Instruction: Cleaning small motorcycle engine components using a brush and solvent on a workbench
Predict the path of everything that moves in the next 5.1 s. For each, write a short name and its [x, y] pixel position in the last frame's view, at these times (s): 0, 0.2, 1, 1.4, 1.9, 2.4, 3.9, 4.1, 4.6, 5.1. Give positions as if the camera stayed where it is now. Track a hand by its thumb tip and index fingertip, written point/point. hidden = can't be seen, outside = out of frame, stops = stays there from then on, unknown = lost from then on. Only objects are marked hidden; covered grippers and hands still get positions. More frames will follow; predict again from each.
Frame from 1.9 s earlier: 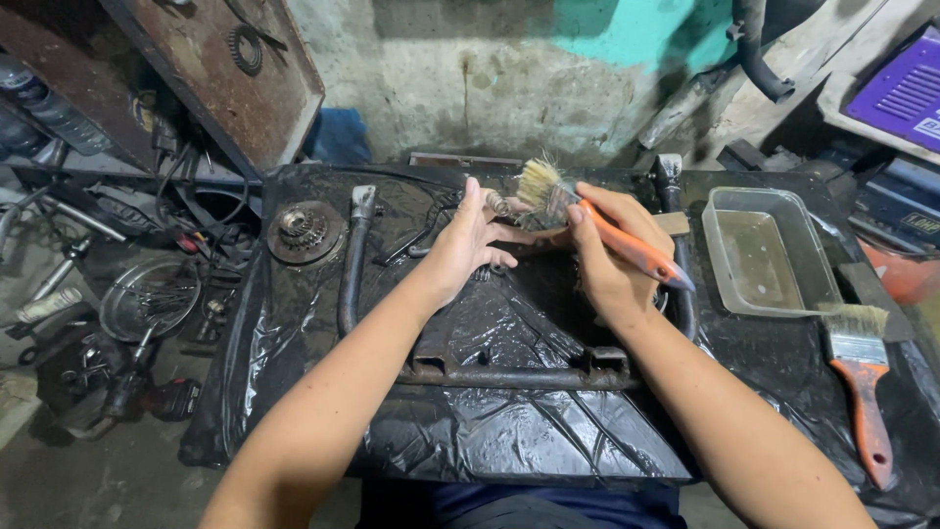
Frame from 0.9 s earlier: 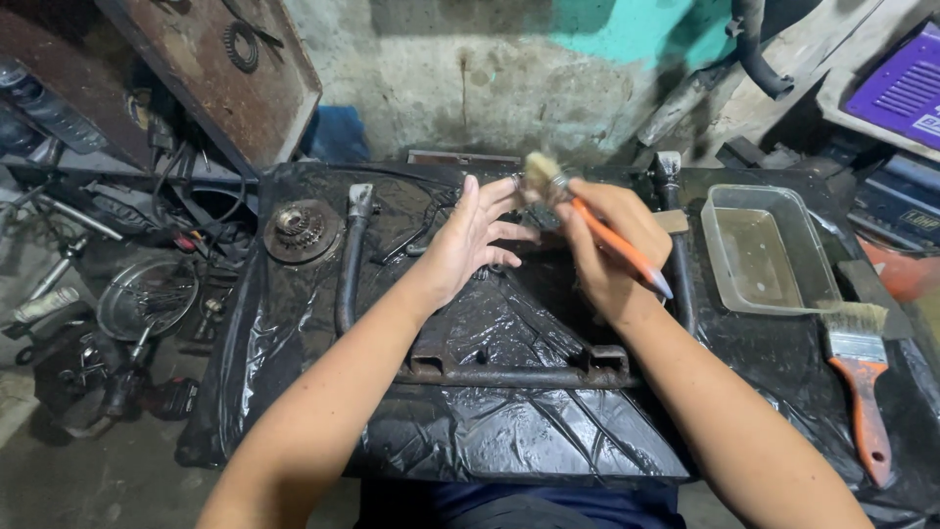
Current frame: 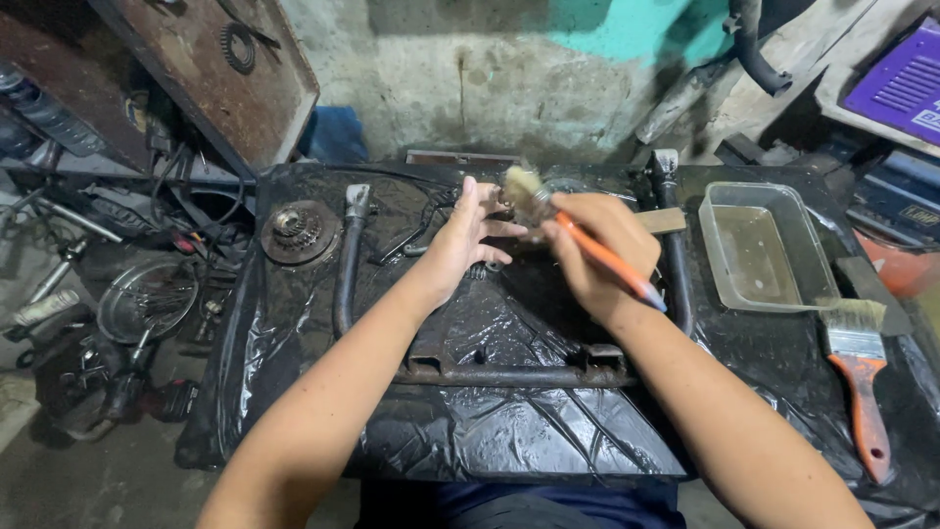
orange-handled brush with frayed bristles: [582, 238] [596, 227] [655, 202] [648, 206] [654, 203] [719, 186] [717, 189] [718, 188] [722, 188] [736, 188]
small metal coil spring: [502, 200] [487, 218] hidden hidden hidden hidden [527, 264] stops
left hand: [469, 181]/[510, 196] [470, 183]/[494, 218] [533, 259]/[532, 251] [553, 315]/[592, 296] [563, 321]/[588, 294] [547, 276]/[562, 262] [623, 273]/[626, 273] [625, 268]/[627, 273] [633, 279]/[640, 264] [634, 271]/[634, 243]
right hand: [545, 220]/[552, 205] [562, 203]/[567, 190] [638, 167]/[631, 162] [632, 170]/[620, 167] [643, 165]/[630, 163] [742, 153]/[706, 158] [730, 152]/[697, 155] [732, 151]/[699, 155] [736, 151]/[701, 154] [765, 157]/[724, 158]

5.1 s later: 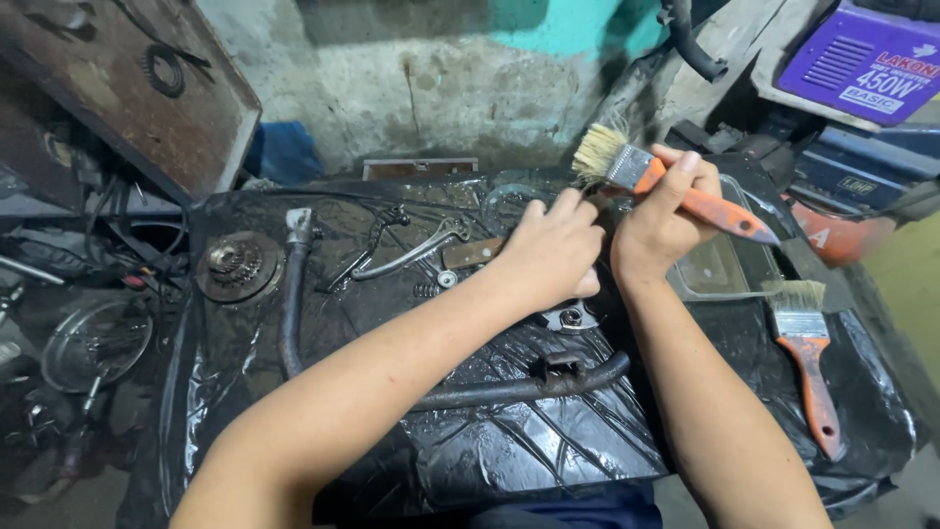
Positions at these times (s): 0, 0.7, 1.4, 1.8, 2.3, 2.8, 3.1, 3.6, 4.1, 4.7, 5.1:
orange-handled brush with frayed bristles: [673, 187] [550, 244] [508, 254] [511, 249] [525, 252] [517, 249] [520, 254] [518, 242] [527, 238] [523, 236] [514, 254]
small metal coil spring: hidden [448, 227] [437, 237] [431, 231] [428, 233] [428, 236] [427, 239] [431, 236] [431, 233] [429, 237] [431, 242]
left hand: [588, 273]/[585, 244] [440, 237]/[441, 211] [428, 237]/[425, 208] [434, 244]/[422, 216] [432, 242]/[423, 214] [439, 247]/[428, 216] [444, 253]/[434, 221] [434, 250]/[418, 195] [439, 249]/[416, 187] [435, 252]/[422, 196] [439, 260]/[429, 201]
right hand: [695, 155]/[659, 157] [515, 225]/[520, 211] [473, 251]/[472, 237] [477, 243]/[473, 238] [493, 242]/[486, 245] [485, 243]/[482, 256] [481, 246]/[488, 273] [484, 231]/[487, 257] [497, 224]/[491, 235] [496, 227]/[490, 231] [479, 241]/[482, 248]

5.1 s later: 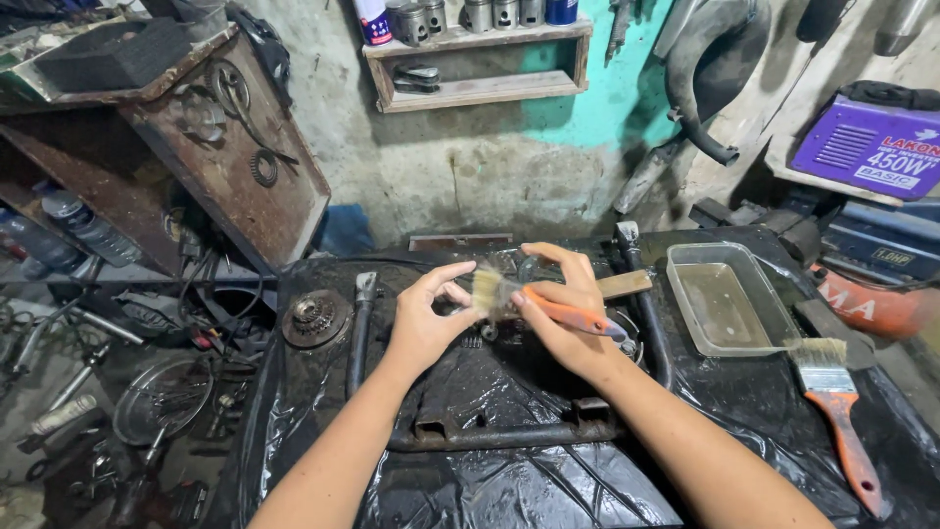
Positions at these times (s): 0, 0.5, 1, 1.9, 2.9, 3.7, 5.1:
right hand: [518, 294]/[520, 301] [526, 285]/[528, 292] [529, 286]/[530, 293] [521, 298]/[521, 298] [536, 287]/[531, 292] [534, 282]/[532, 288] [527, 286]/[525, 292]

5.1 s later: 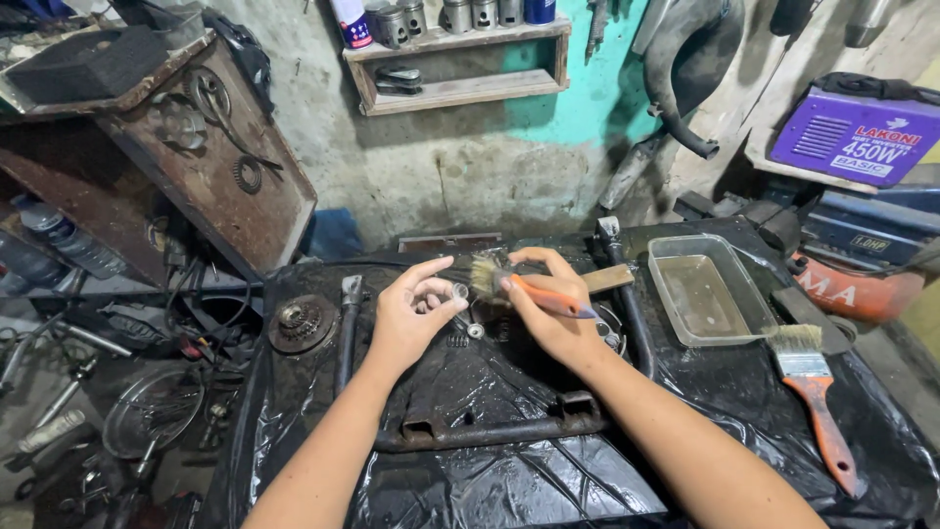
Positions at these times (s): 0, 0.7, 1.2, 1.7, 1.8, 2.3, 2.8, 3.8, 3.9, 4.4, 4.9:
right hand: [507, 283]/[506, 289] [497, 298]/[493, 302] [499, 289]/[496, 297] [501, 289]/[498, 297] [499, 287]/[495, 295] [501, 286]/[503, 311] [499, 291]/[496, 310] [513, 275]/[510, 285] [518, 271]/[513, 281] [509, 283]/[506, 283] [500, 292]/[494, 293]

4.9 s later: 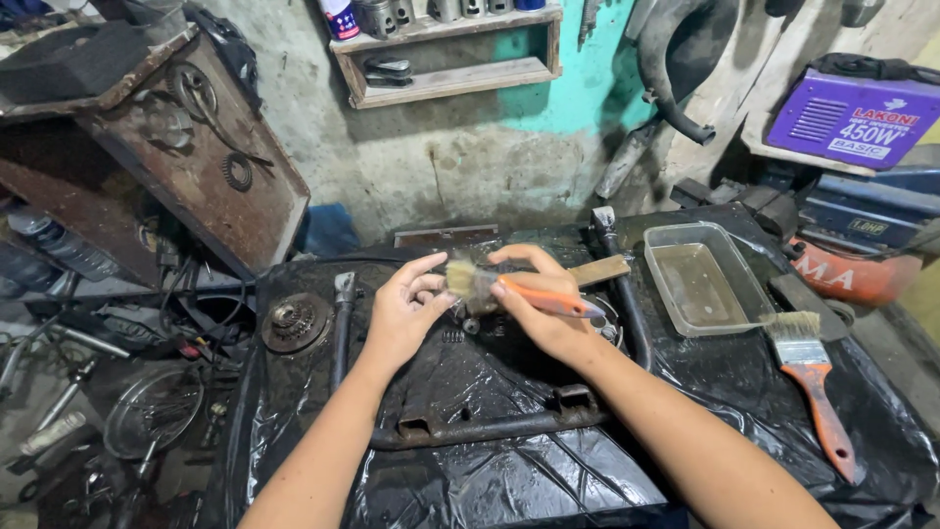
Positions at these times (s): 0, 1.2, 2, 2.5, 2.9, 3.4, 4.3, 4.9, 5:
right hand: [493, 286]/[487, 287] [498, 280]/[498, 290] [498, 281]/[495, 291] [495, 287]/[494, 295] [503, 273]/[501, 289] [498, 282]/[497, 299] [496, 285]/[493, 295] [491, 287]/[495, 310] [495, 281]/[496, 302]

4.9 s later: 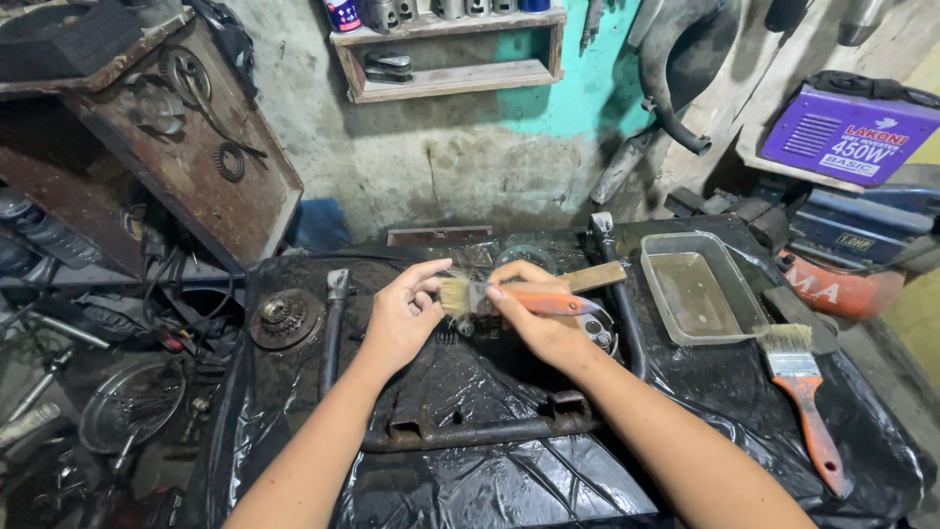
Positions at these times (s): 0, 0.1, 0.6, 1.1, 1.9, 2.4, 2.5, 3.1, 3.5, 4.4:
orange-handled brush with frayed bristles: [519, 300] [521, 295] [520, 296] [518, 296] [533, 284] [543, 274] [540, 276] [535, 279] [534, 283] [530, 287]
left hand: [448, 304]/[448, 262] [450, 303]/[450, 265] [449, 303]/[449, 263] [447, 304]/[448, 262] [452, 302]/[449, 262] [454, 298]/[463, 277] [461, 305]/[460, 276] [450, 300]/[449, 292] [439, 301]/[443, 286] [455, 303]/[453, 281]
right hand: [489, 291]/[492, 314] [493, 284]/[493, 305] [494, 286]/[492, 304] [492, 289]/[487, 297] [507, 270]/[508, 291] [522, 257]/[523, 274] [516, 260]/[518, 280] [512, 266]/[511, 295] [509, 267]/[509, 294] [506, 272]/[505, 309]

